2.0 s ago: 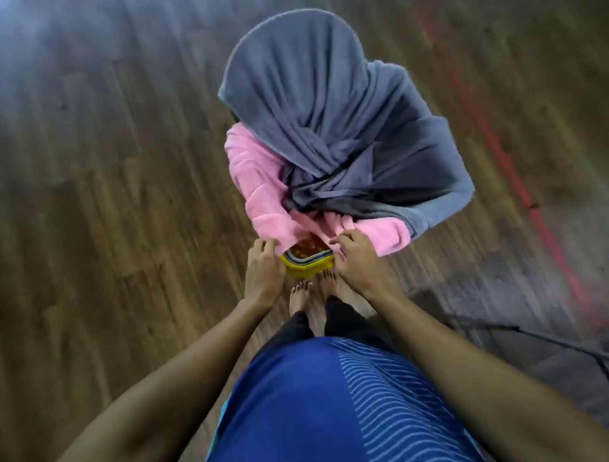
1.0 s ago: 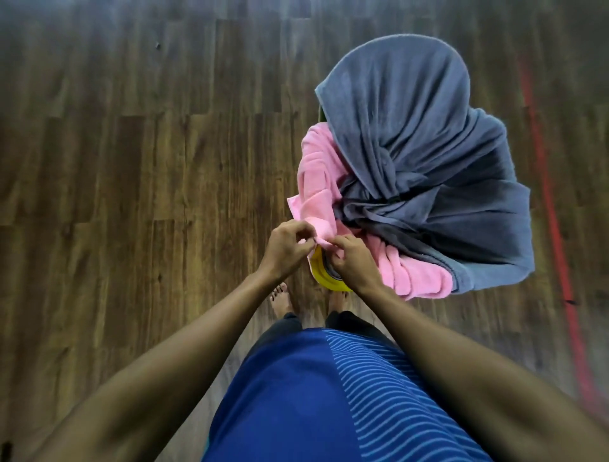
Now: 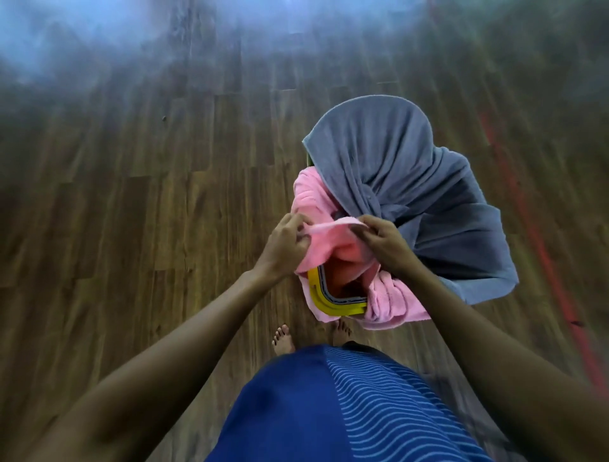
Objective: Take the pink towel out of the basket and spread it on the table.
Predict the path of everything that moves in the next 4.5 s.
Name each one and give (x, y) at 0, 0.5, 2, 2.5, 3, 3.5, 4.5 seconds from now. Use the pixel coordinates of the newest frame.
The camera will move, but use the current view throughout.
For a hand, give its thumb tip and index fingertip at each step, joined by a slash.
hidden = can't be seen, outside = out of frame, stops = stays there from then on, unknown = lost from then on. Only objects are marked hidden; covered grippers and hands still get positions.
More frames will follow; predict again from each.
pink towel: (325, 238) (335, 249) (359, 226) (361, 214) (353, 205) (335, 195) (321, 184)
left hand: (306, 234)/(310, 226) (324, 207)/(328, 214) (330, 181)/(334, 192) (356, 165)/(354, 177) (364, 138)/(367, 127) (314, 78)/(319, 81) (277, 100)/(290, 104)
right hand: (352, 228)/(351, 236) (345, 241)/(360, 250) (379, 195)/(388, 204) (377, 171)/(376, 170) (370, 143)/(379, 161) (363, 171)/(372, 185) (369, 127)/(367, 148)

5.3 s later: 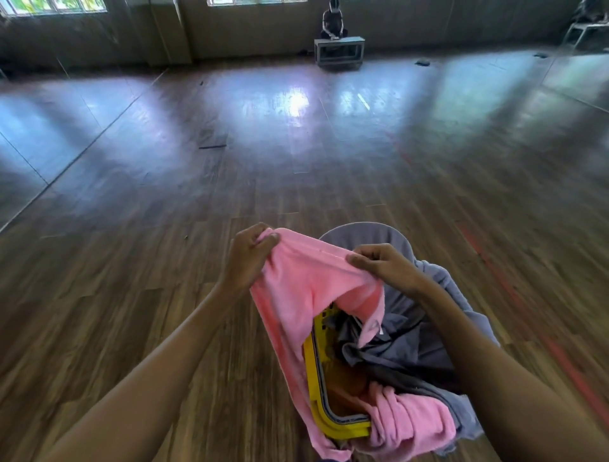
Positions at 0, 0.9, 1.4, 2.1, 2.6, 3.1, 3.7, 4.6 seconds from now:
pink towel: (303, 295) (292, 289) (295, 305) (292, 314) (306, 416) outside hidden hidden
left hand: (278, 234)/(269, 248) (276, 227)/(270, 243) (317, 229)/(309, 251) (282, 236)/(272, 262) (320, 310)/(304, 342) outside unknown
right hand: (346, 255)/(357, 273) (349, 248)/(349, 258) (318, 235)/(309, 239) (340, 254)/(342, 267) (397, 351)/(395, 372) outside unknown

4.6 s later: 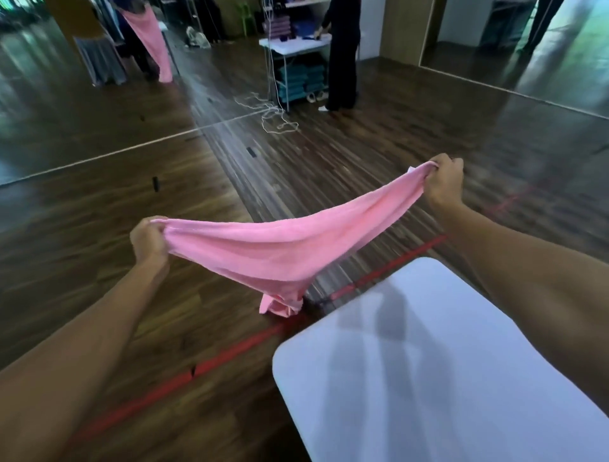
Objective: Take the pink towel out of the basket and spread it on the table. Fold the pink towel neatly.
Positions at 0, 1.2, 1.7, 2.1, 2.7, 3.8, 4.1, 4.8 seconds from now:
pink towel: (290, 246) (378, 339) (372, 334) (400, 368) outside outside outside outside
left hand: (165, 231)/(174, 221) (330, 407)/(321, 423) (348, 402)/(320, 375) outside outside unknown
right hand: (436, 171)/(428, 170) (498, 352)/(507, 333) (440, 347)/(449, 325) (521, 429)/(519, 391) outside unknown

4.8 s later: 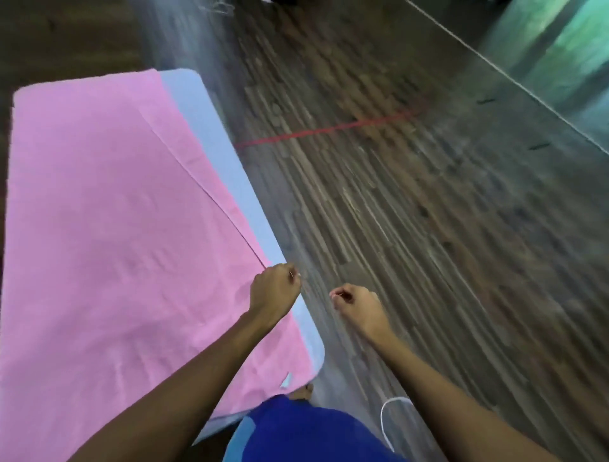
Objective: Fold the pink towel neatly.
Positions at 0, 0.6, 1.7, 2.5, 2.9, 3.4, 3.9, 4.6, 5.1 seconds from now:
pink towel: (124, 248) (124, 248) (153, 224) (169, 199) (173, 197) (173, 197) (145, 174) (149, 161) (163, 154)
left hand: (294, 275)/(294, 280) (267, 316)/(276, 323) (331, 324)/(317, 319) (341, 298)/(336, 296) (317, 270)/(319, 267) (239, 166)/(240, 168) (240, 154)/(231, 154) (226, 144)/(219, 143) (238, 139)/(232, 139)
right hand: (335, 298)/(331, 299) (293, 264)/(288, 271) (256, 218)/(251, 221) (281, 197)/(281, 198) (281, 190)/(277, 196) (219, 136)/(215, 142) (191, 127)/(188, 135) (198, 119)/(192, 121) (202, 102)/(197, 107)

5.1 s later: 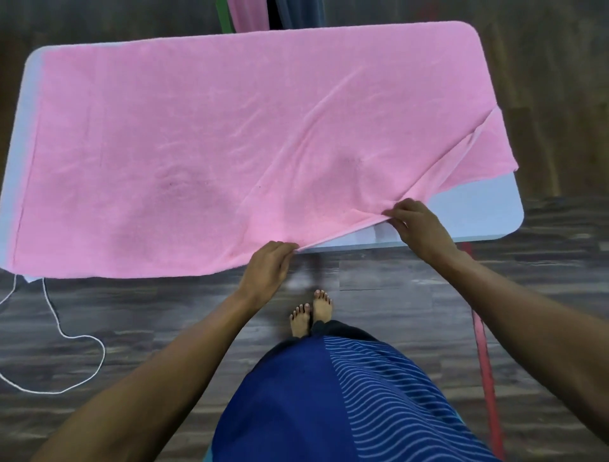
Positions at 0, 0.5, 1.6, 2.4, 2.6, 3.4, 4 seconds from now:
pink towel: (262, 148) (248, 159) (296, 147) (309, 162) (307, 153) (155, 144) (155, 144)
left hand: (289, 254)/(296, 246) (305, 271)/(310, 263) (463, 223)/(463, 217) (471, 259)/(471, 256) (477, 258)/(475, 255) (256, 329)/(258, 322) outside
right hand: (391, 221)/(386, 214) (394, 263)/(390, 255) (500, 173)/(490, 167) (544, 255)/(546, 249) (536, 258)/(532, 249) (312, 274)/(300, 271) (52, 346)/(50, 351)

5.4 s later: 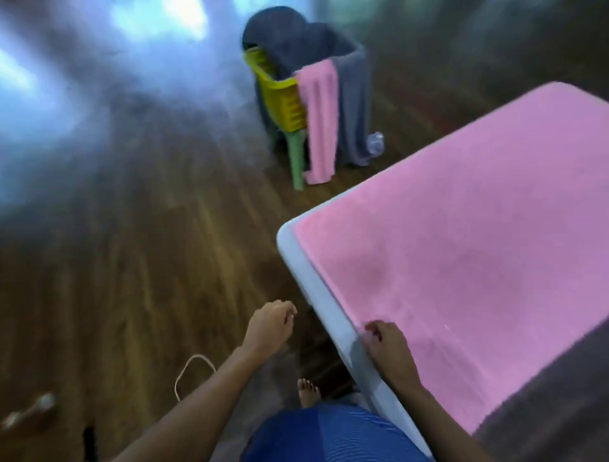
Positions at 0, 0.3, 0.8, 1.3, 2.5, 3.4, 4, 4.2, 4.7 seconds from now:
pink towel: (476, 248) (476, 248) (481, 226) (471, 229) (471, 228) stops
left hand: (286, 314)/(295, 312) (311, 268)/(321, 265) (291, 240)/(310, 239) (283, 230)/(303, 227) (279, 231)/(294, 231) (289, 235)/(302, 228) (295, 221)/(292, 223) (301, 214)/(303, 214) (292, 230)/(305, 224)
right hand: (367, 341)/(365, 332) (393, 379)/(398, 370) (387, 406)/(408, 384) (380, 391)/(388, 380) (402, 437)/(406, 423) (401, 428)/(417, 412) (406, 401)/(400, 402) (413, 398)/(416, 398) (404, 402)/(413, 400)

